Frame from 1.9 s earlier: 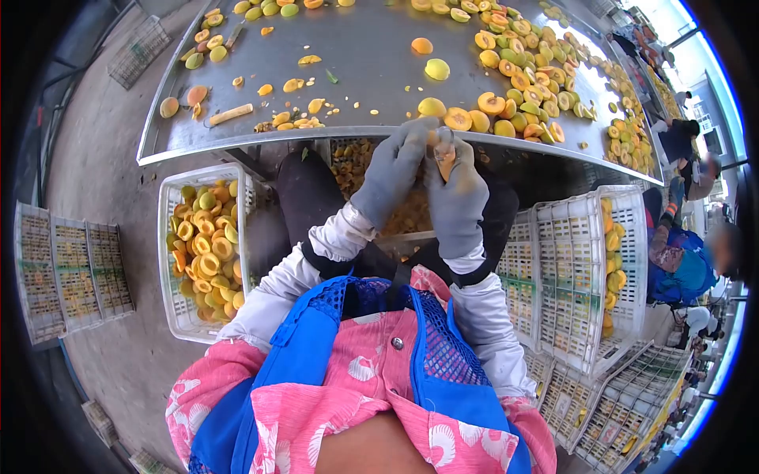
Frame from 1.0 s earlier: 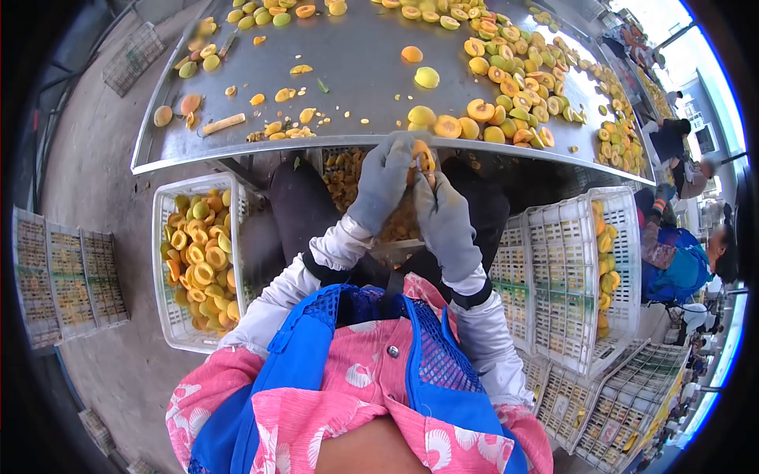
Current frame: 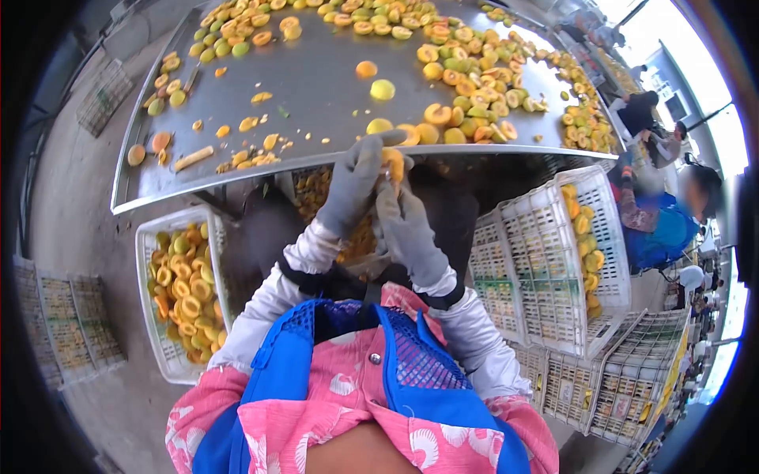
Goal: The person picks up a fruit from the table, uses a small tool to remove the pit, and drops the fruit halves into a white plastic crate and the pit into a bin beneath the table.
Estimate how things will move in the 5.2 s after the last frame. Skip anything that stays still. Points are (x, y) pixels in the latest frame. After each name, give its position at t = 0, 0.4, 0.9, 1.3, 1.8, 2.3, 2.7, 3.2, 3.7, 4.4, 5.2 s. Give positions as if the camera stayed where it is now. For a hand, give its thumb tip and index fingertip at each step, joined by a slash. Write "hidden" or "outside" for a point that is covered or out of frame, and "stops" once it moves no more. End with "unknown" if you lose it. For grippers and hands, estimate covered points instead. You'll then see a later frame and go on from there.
wooden-handled metal loop pitting tool: (395, 190) (391, 203) (391, 217) (389, 216) (348, 223) (372, 209) (407, 192) (386, 178) (391, 175) (384, 188) (389, 191)
orange peach half: (393, 164) (394, 171) (395, 184) (400, 188) (301, 210) hidden hidden hidden hidden hidden hidden
yellow peach half: (379, 127) (379, 127) (379, 127) (379, 127) (379, 127) (379, 127) (382, 124) (380, 161) (382, 159) (382, 158) (392, 167)
left hand: (376, 141)/(401, 137) (381, 146)/(395, 163) (393, 160)/(389, 174) (399, 163)/(401, 177) (276, 196)/(304, 195) (335, 145)/(330, 127) (393, 112)/(387, 114) (352, 123)/(384, 150) (379, 152)/(386, 137) (370, 139)/(390, 145) (366, 153)/(398, 145)
right hand: (381, 189)/(374, 201) (385, 189)/(384, 219) (391, 195)/(381, 223) (393, 197)/(384, 228) (355, 214)/(353, 247) (377, 205)/(368, 236) (405, 198)/(395, 210) (380, 181)/(388, 184) (378, 180)/(374, 183) (379, 180)/(370, 204) (385, 193)/(369, 210)

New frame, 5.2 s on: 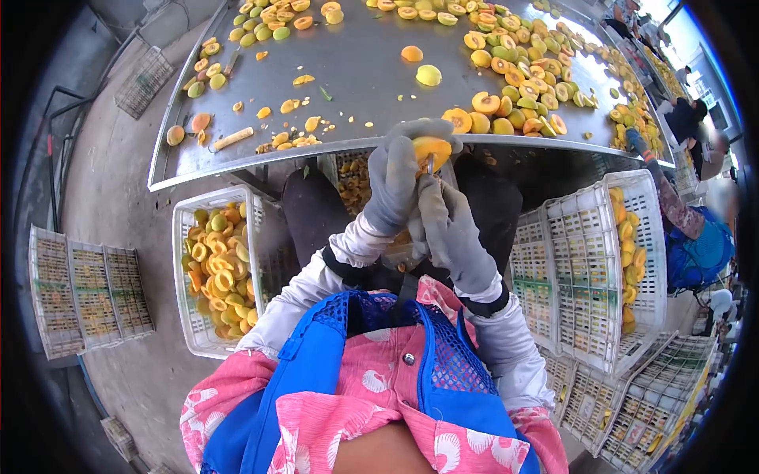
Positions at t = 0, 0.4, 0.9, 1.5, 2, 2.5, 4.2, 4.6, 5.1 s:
wooden-handled metal loop pitting tool: (429, 179) (420, 184) (402, 202) (446, 199) (452, 170) (446, 168) (399, 192) (456, 202) (448, 156)
yellow peach half: (432, 153) (428, 164) (384, 167) hidden hidden hidden hidden hidden hidden
small yellow-green peach half: (425, 127) (425, 127) (425, 127) (426, 127) (420, 112) (438, 142) hidden hidden hidden
large orange peach half: (457, 121) (457, 121) (457, 121) (457, 121) (457, 121) (457, 121) (457, 121) (457, 121) (439, 130)
left hand: (403, 136)/(439, 129) (421, 143)/(442, 150) (362, 144)/(393, 160) (427, 127)/(425, 115) (429, 115)/(421, 103) (424, 113)/(458, 128) (235, 202)/(225, 198) (449, 117)/(446, 99) (437, 110)/(447, 116)
right hand: (424, 180)/(407, 198) (417, 183)/(413, 209) (417, 182)/(406, 229) (455, 188)/(438, 213) (458, 160)/(443, 185) (433, 166)/(427, 177) (404, 181)/(397, 213) (457, 199)/(444, 221) (440, 158)/(437, 174)

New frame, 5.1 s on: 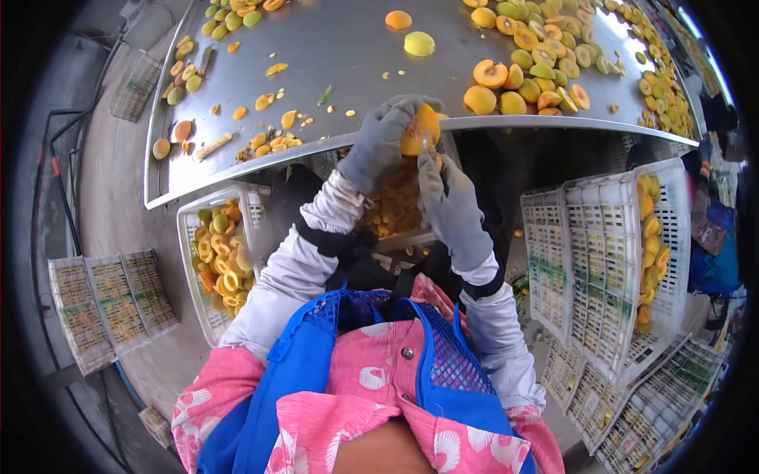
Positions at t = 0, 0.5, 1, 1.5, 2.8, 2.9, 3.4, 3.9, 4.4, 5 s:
wooden-handled metal loop pitting tool: (434, 159) (403, 186) (395, 204) (388, 231) (459, 145) (454, 137) (414, 159) (405, 194) (408, 196) (396, 204)
large orange peach half: (420, 129) (391, 165) (390, 180) (405, 180) hidden hidden hidden hidden hidden hidden
pale green peach half: (419, 44) (419, 44) (419, 44) (419, 44) (419, 62) (414, 66) (390, 136) (385, 154) (391, 169) (367, 175)
left hand: (414, 103)/(432, 106) (360, 139)/(401, 132) (357, 156)/(394, 147) (394, 150)/(414, 162) (430, 53)/(427, 42) (414, 51)/(421, 58) (389, 133)/(393, 105) (367, 150)/(384, 126) (363, 143)/(402, 134) (362, 152)/(375, 136)
right hand: (423, 165)/(422, 181) (391, 191)/(400, 189) (376, 208)/(390, 198) (392, 202)/(385, 247) (459, 151)/(444, 172) (447, 139)/(434, 157) (399, 162)/(401, 173) (395, 193)/(385, 211) (388, 199)/(394, 202) (377, 205)/(385, 199)

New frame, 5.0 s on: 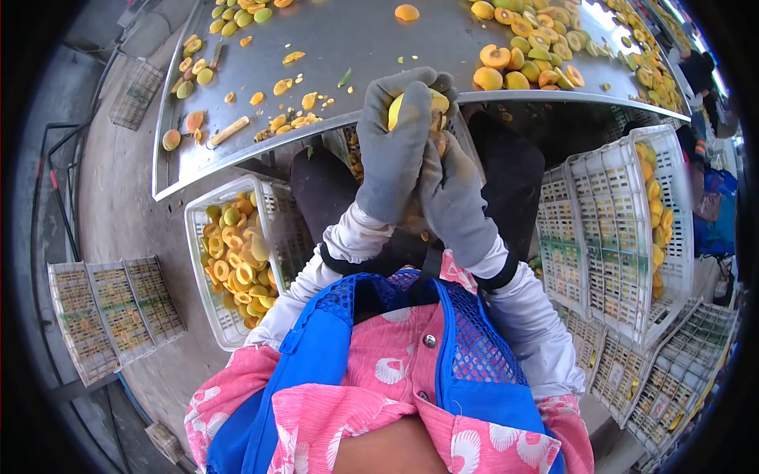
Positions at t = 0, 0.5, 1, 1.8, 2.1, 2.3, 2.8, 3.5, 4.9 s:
wooden-handled metal loop pitting tool: (440, 145) (436, 150) (435, 167) (432, 178) (426, 190) (410, 185) (398, 187) (400, 146) (415, 212)
pale green peach half: (417, 111) (419, 120) (420, 133) (443, 146) (431, 157) (420, 152) (407, 152) (372, 153) hidden
left hand: (419, 85)/(425, 78) (420, 98)/(433, 99) (437, 112)/(442, 109) (442, 120)/(458, 130) (451, 143)/(457, 155) (419, 128)/(442, 138) (378, 127)/(404, 131) (379, 167)/(369, 138) (231, 202)/(208, 200)
right hand: (425, 142)/(427, 143) (420, 148)/(423, 154) (427, 158)/(417, 198) (439, 156)/(432, 200) (435, 166)/(427, 208) (418, 163)/(412, 205) (394, 163)/(395, 198) (390, 155)/(394, 144) (401, 214)/(409, 220)

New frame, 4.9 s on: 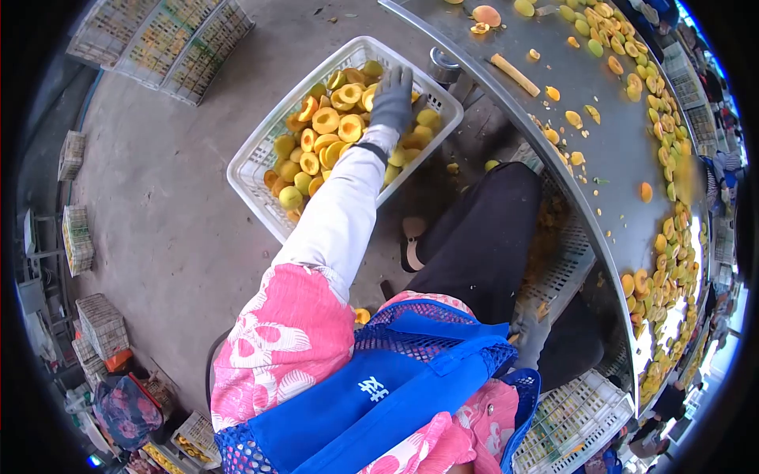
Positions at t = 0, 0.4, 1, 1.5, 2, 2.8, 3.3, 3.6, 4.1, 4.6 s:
wooden-handled metal loop pitting tool: (542, 312) (543, 298) (638, 351) hidden (669, 381) (646, 327) (641, 274) (649, 278) (622, 319) (592, 340)
yellow-orange peach half: hidden hidden hidden hidden hidden hidden hidden (655, 237) (627, 310) (602, 330)
bunch of peach halves: (640, 294) (640, 294) (640, 294) (640, 294) (640, 294) (632, 304) (611, 251) (609, 222) stops
left hand: (427, 101)/(414, 71) (358, 137)/(344, 104) (376, 144)/(369, 120) (361, 172)/(355, 164) (606, 236)/(607, 223) (655, 313)/(665, 304) (637, 269)/(647, 266) (648, 247)/(656, 240) (623, 316)/(642, 295) (601, 342)/(615, 317)
right hand: (534, 301)/(530, 308) (532, 292)/(528, 301) (609, 345)/(641, 315) unknown

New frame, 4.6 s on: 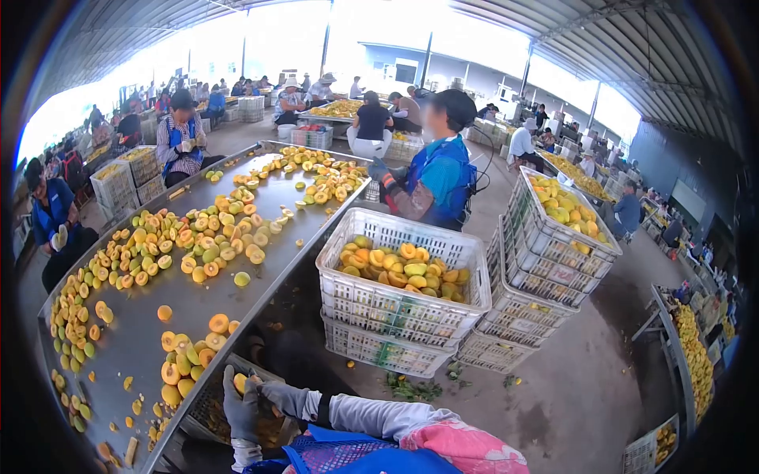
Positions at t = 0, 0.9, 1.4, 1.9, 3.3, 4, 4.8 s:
wooden-handled metal loop pitting tool: (257, 380) (265, 398) (243, 413) (239, 414) (234, 413) stops
yellow-orange peach half: (241, 383) (225, 411) (226, 411) (225, 414) (214, 402) (209, 401) (204, 401)
left hand: (248, 382)/(229, 370) (207, 407)/(223, 403) (197, 411)/(217, 396) (199, 410)/(219, 401) (204, 393)/(211, 386) (200, 388)/(204, 381) (198, 389)/(201, 378)
right hand: (251, 383)/(251, 398) (258, 399)/(264, 414) (240, 420)/(248, 426) (239, 423)/(245, 417) (232, 425)/(231, 425) stops

